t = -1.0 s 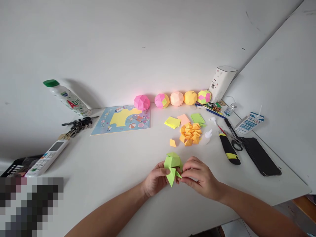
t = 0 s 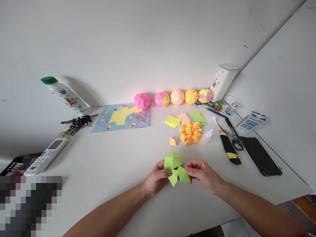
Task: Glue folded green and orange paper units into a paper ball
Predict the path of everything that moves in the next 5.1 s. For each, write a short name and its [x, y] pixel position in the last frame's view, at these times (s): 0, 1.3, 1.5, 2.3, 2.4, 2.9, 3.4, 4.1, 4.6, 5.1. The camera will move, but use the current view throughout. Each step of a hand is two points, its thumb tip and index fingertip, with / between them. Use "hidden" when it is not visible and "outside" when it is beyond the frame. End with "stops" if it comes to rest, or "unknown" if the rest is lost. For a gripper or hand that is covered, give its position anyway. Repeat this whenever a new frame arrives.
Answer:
left hand: [173, 173]/[178, 169] [176, 176]/[181, 171] [176, 177]/[182, 173] [176, 166]/[180, 168] [177, 167]/[181, 168] [174, 165]/[180, 167] [176, 167]/[180, 169] [177, 170]/[180, 171] stops
right hand: [184, 169]/[187, 175] [185, 168]/[186, 173] [185, 168]/[187, 174] [182, 171]/[184, 176] [182, 171]/[184, 175] [183, 175]/[184, 176] [181, 173]/[186, 178] stops

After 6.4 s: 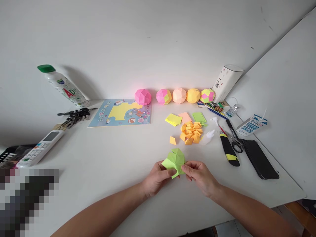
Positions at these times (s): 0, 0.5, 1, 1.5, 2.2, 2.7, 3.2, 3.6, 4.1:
partly assembled green paper ball: [174, 163] [174, 162] [174, 162] [175, 161] [178, 172] [179, 170] stops
right hand: [181, 165]/[185, 174] [181, 166]/[184, 174] [180, 169]/[184, 176] [180, 168]/[186, 177] [185, 170]/[179, 156] [183, 172]/[180, 158] [182, 173]/[179, 159] [182, 172]/[179, 158] [183, 171]/[180, 157]

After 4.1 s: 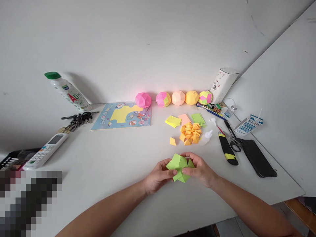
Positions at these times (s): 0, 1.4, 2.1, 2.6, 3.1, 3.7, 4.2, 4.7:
left hand: [177, 171]/[178, 168] [168, 152]/[169, 165] [175, 158]/[174, 163] [175, 160]/[172, 166] [174, 161]/[170, 166] [178, 166]/[180, 166] [178, 170]/[182, 164] [178, 170]/[182, 165]
right hand: [183, 170]/[179, 157] [186, 165]/[182, 156] [188, 162]/[186, 156] [188, 163]/[186, 157] [187, 164]/[186, 156] [183, 168]/[184, 159] [182, 168]/[182, 159] [184, 162]/[184, 163]

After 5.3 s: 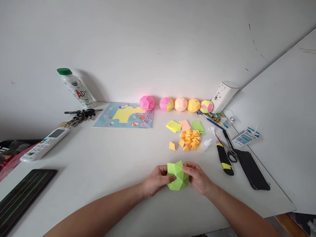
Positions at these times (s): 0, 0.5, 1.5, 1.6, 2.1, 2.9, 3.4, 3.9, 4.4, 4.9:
partly assembled green paper ball: [177, 176] [182, 167] [179, 168] [178, 169] [175, 168] [177, 168] [179, 175] [179, 176] [175, 167] [176, 165]
left hand: [177, 178]/[181, 173] [177, 180]/[179, 164] [172, 164]/[179, 167] [173, 166]/[177, 170] [174, 173]/[175, 174] [177, 182]/[181, 176] [171, 187]/[177, 180] [172, 185]/[178, 179] [174, 174]/[177, 169] [172, 166]/[172, 173]
right hand: [182, 167]/[187, 174] [189, 159]/[189, 166] [186, 165]/[182, 156] [185, 165]/[182, 156] [186, 167]/[182, 154] [180, 179]/[183, 155] [191, 175]/[191, 167] [189, 172]/[188, 165] [184, 169]/[183, 157] [180, 176]/[182, 155]

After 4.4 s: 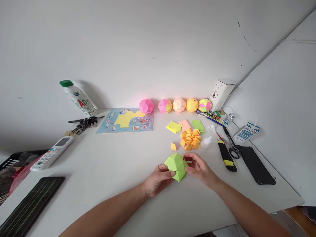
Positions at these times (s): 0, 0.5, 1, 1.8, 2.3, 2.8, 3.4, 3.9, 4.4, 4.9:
partly assembled green paper ball: [176, 167] [177, 165] [176, 165] [178, 168] [180, 165] [179, 165] [180, 169] [179, 171] [182, 175] [177, 169]
left hand: [176, 173]/[179, 168] [173, 165]/[173, 173] [176, 173]/[180, 175] [174, 171]/[178, 172] [171, 162]/[181, 163] [177, 174]/[178, 169] [174, 176]/[177, 170] [174, 170]/[177, 168] [176, 173]/[180, 172] [175, 171]/[178, 164]
right hand: [186, 168]/[184, 156] [182, 175]/[183, 154] [183, 175]/[183, 154] [189, 166]/[183, 167] [187, 157]/[183, 161] [188, 158]/[185, 162] [188, 163]/[186, 166] [187, 168]/[184, 167] [186, 164]/[187, 168] [187, 166]/[182, 168]

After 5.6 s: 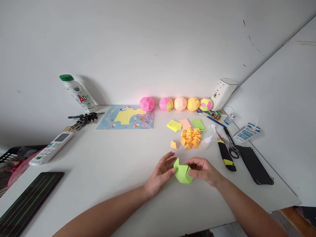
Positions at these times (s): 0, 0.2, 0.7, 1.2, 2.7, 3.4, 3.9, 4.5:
partly assembled green paper ball: [183, 172] [183, 178] [182, 177] [182, 177] [180, 175] [178, 175] [177, 176] [179, 186]
small white glue bottle: [208, 140] [208, 140] [208, 140] [208, 140] [194, 164] [196, 161] [203, 166] [201, 172]
left hand: [174, 169]/[175, 154] [179, 179]/[181, 168] [179, 180]/[179, 181] [179, 182]/[182, 180] [178, 173]/[176, 177] [177, 170]/[177, 174] [175, 169]/[175, 172] [177, 175]/[177, 176]
right hand: [188, 172]/[183, 165] [186, 178]/[180, 170] [186, 176]/[183, 170] [184, 177]/[182, 174] [193, 169]/[192, 159] [194, 168]/[194, 155] [201, 169]/[204, 161] [198, 173]/[202, 165]

